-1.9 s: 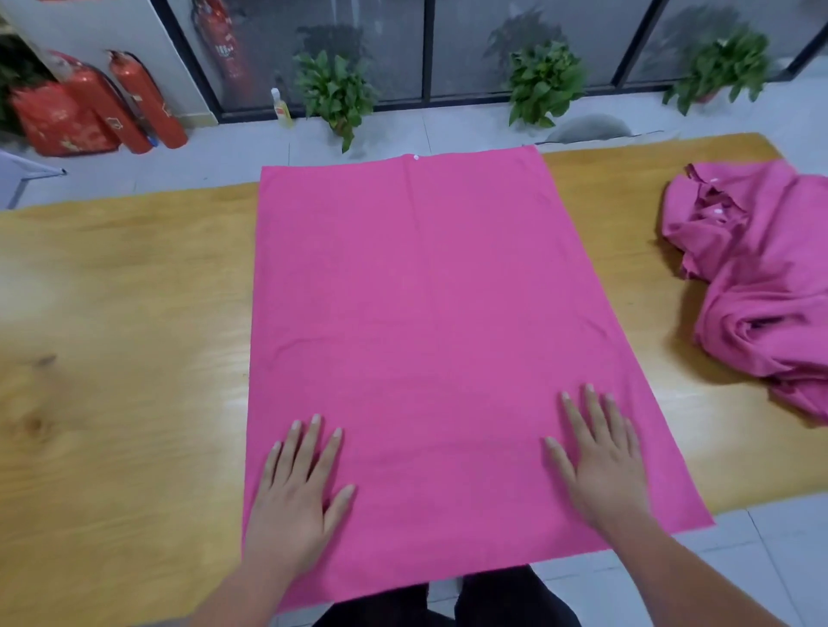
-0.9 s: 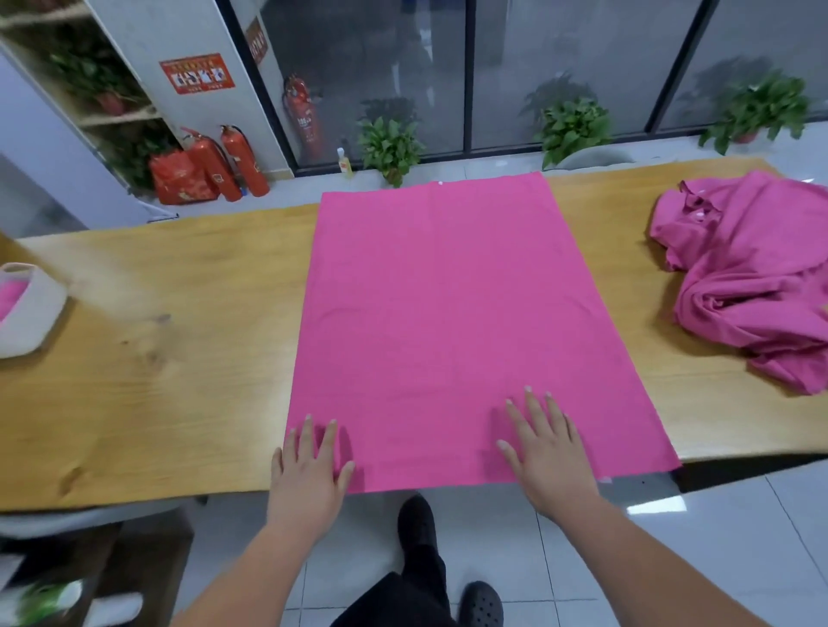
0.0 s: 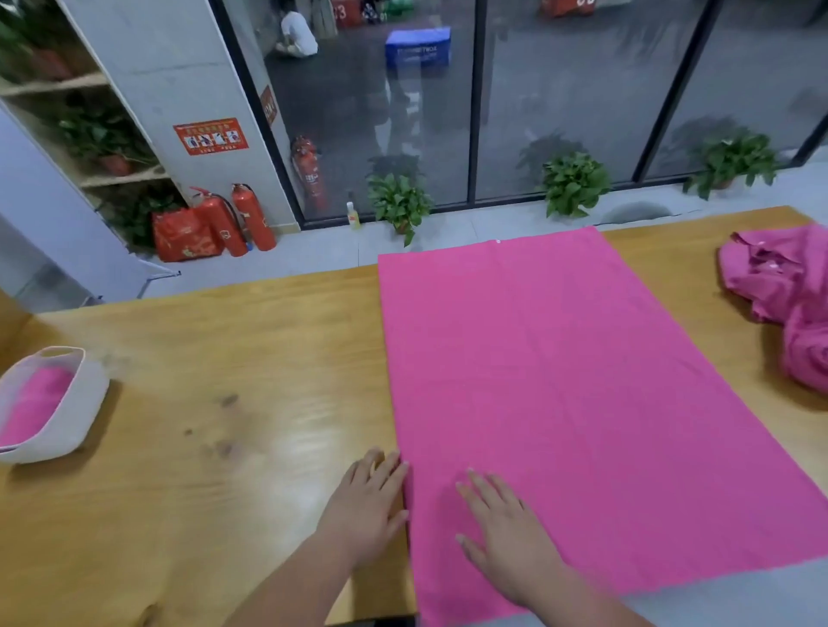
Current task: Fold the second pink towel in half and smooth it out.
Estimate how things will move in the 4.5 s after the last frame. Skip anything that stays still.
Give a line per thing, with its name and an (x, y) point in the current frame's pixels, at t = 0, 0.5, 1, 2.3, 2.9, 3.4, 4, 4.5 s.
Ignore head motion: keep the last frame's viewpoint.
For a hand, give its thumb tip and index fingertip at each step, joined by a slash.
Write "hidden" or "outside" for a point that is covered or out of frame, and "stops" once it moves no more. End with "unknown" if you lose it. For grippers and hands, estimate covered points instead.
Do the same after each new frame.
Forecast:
pink towel with hanging loop: (569, 407) (569, 407) (569, 407) (514, 399) (500, 402) (518, 398) (537, 383) (520, 376)
left hand: (409, 511)/(407, 460) (399, 419)/(401, 383) (400, 387)/(397, 351) (364, 355)/(364, 331) (345, 329)/(337, 307) (435, 272)/(420, 248) (538, 262)/(514, 241) (584, 381)/(565, 358)
right hand: (458, 534)/(459, 482) (408, 520)/(426, 484) (394, 477)/(424, 441) (374, 523)/(373, 481) (359, 463)/(386, 425) (462, 402)/(502, 368) (584, 386)/(612, 351) (652, 441)/(652, 416)

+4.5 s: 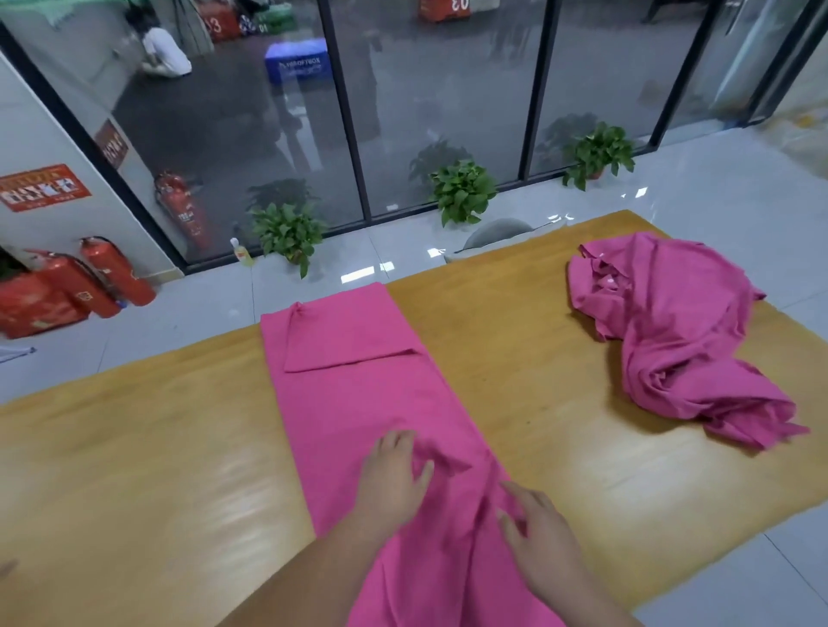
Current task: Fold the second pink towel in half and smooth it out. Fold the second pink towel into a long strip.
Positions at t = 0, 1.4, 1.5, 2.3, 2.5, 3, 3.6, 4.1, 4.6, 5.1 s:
pink towel with hanging loop: (388, 440) (411, 495) (411, 499) (414, 498) (411, 499) (411, 503) (398, 480) (413, 523) (414, 557) (426, 577)
left hand: (427, 458)/(412, 429) outside outside outside outside outside outside outside outside outside
right hand: (499, 517)/(501, 482) (583, 611)/(576, 607) (579, 601)/(574, 599) (595, 614)/outside (588, 623)/outside outside/(583, 613) (584, 534)/(570, 515) outside/(574, 616) outside outside

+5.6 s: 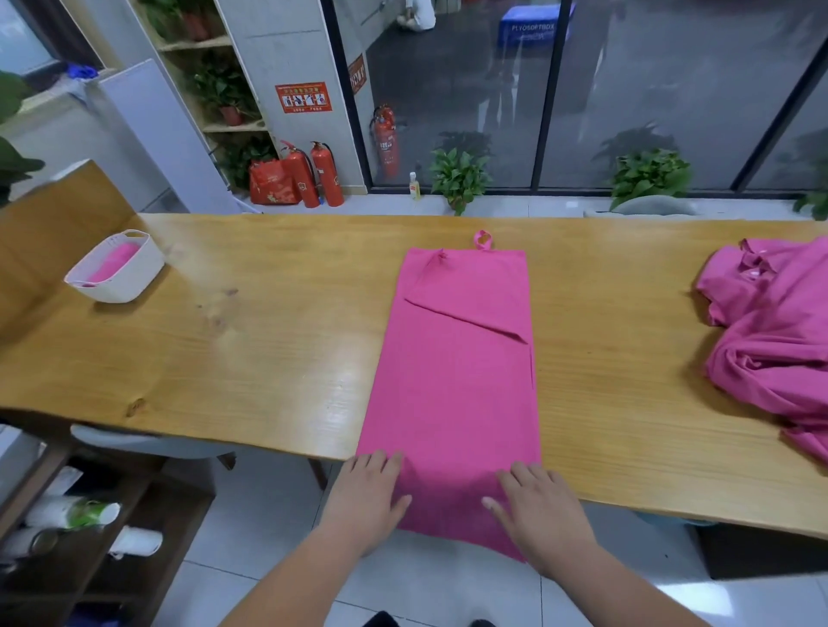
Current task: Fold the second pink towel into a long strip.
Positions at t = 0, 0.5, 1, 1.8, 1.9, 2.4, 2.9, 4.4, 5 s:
pink towel with hanging loop: (459, 394) (458, 388) (453, 387) (451, 383) (454, 382) (461, 366) (464, 365) (462, 352) (465, 349)
left hand: (409, 490)/(399, 448) (405, 445)/(394, 424) (405, 421)/(403, 386) (395, 384)/(396, 358) (398, 374)/(399, 350) (418, 339)/(417, 319) (412, 301)/(403, 288) (408, 273)/(406, 280) (408, 267)/(405, 273)
right hand: (487, 500)/(502, 493) (470, 466)/(484, 446) (466, 431)/(477, 396) (481, 344)/(484, 331) (522, 332)/(518, 322) (524, 309)/(518, 294) (523, 300)/(535, 299) (522, 272)/(525, 284) (535, 271)/(531, 277)

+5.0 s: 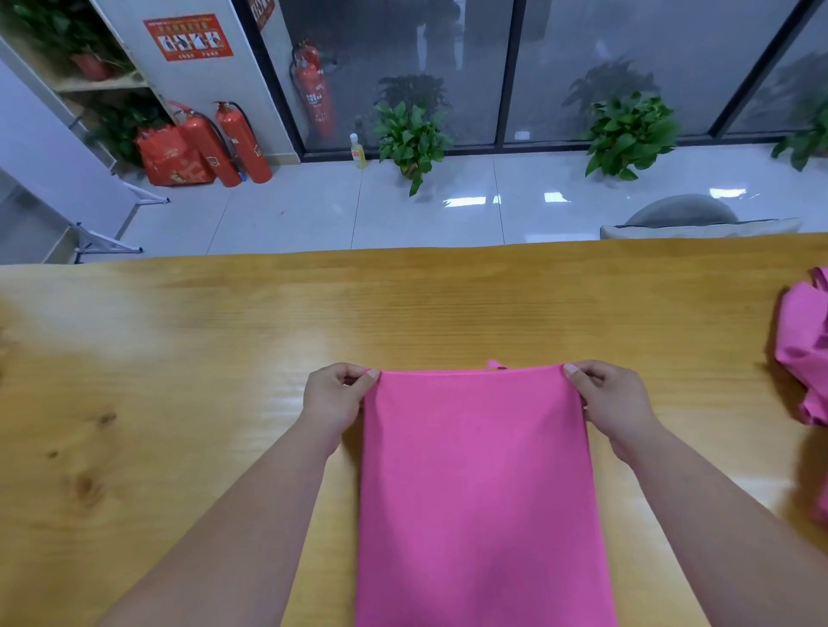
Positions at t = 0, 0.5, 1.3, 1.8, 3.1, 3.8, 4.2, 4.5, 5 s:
pink towel with hanging loop: (479, 499) (470, 508) (470, 517) (475, 502) (476, 441) (481, 464) stops
left hand: (376, 370)/(373, 378) (455, 468)/(448, 420) (432, 510)/(415, 450) (444, 520)/(430, 461) (445, 525)/(427, 464) (441, 592)/(418, 519) outside/(413, 595) outside/(413, 590) outside
right hand: (568, 367)/(562, 373) (468, 464)/(472, 418) (497, 503)/(515, 451) (479, 517)/(493, 463) (506, 519)/(524, 463) (506, 590)/(528, 525) outside/(548, 604) outside/(551, 605) outside

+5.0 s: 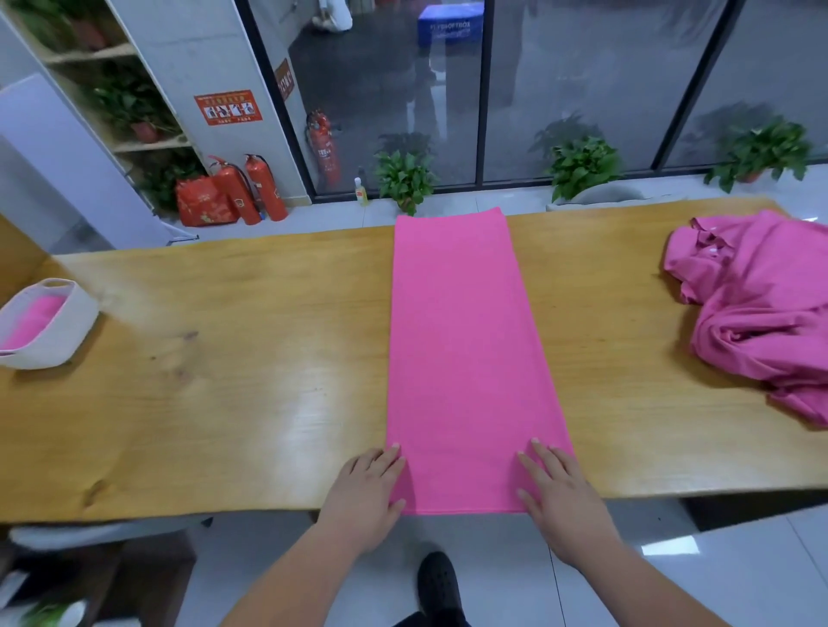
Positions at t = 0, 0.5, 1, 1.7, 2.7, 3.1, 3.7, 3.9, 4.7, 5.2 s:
pink towel with hanging loop: (466, 358) (466, 358) (466, 358) (466, 358) (459, 349) (464, 342) (483, 349) (481, 343) (483, 359) (485, 360)
left hand: (403, 494)/(402, 450) (396, 471)/(402, 438) (356, 388)/(366, 357) (400, 335)/(404, 303) (383, 310)/(386, 298) (399, 280)/(399, 272) (493, 275)/(478, 258) (481, 362)/(480, 332) (485, 524)/(481, 469) (495, 537)/(481, 496)
right hand: (521, 490)/(523, 452) (521, 466)/(523, 454) (396, 437)/(415, 413) (388, 409)/(410, 383) (382, 396)/(379, 373) (404, 380)/(414, 360) (514, 400)/(512, 368) (515, 421)/(515, 388) (547, 488)/(535, 462) (564, 512)/(564, 507)

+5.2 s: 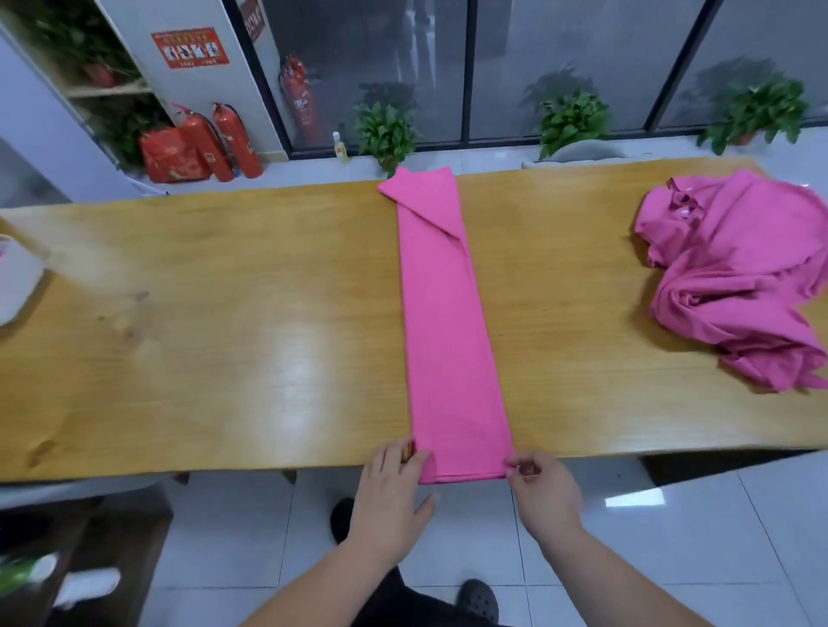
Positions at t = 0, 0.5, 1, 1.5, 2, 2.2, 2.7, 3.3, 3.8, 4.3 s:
pink towel with hanging loop: (445, 323) (445, 326) (442, 319) (447, 345) (451, 363) (452, 375) (448, 354) stops
left hand: (438, 495)/(428, 457) (416, 471)/(397, 472) (417, 444)/(425, 421) (418, 497)/(424, 465) (417, 530)/(421, 492) (412, 565)/(423, 521) (436, 461)/(434, 413) (438, 430)/(426, 421) (431, 426)/(429, 394) (414, 369)/(415, 339)
right hand: (509, 471)/(508, 466) (506, 468)/(519, 471) (508, 437)/(492, 422) (507, 488)/(493, 467) (515, 522)/(504, 495) (516, 550)/(506, 524) (473, 456)/(472, 410) (461, 437)/(469, 417) (464, 429)/(467, 409) (419, 341)/(426, 321)

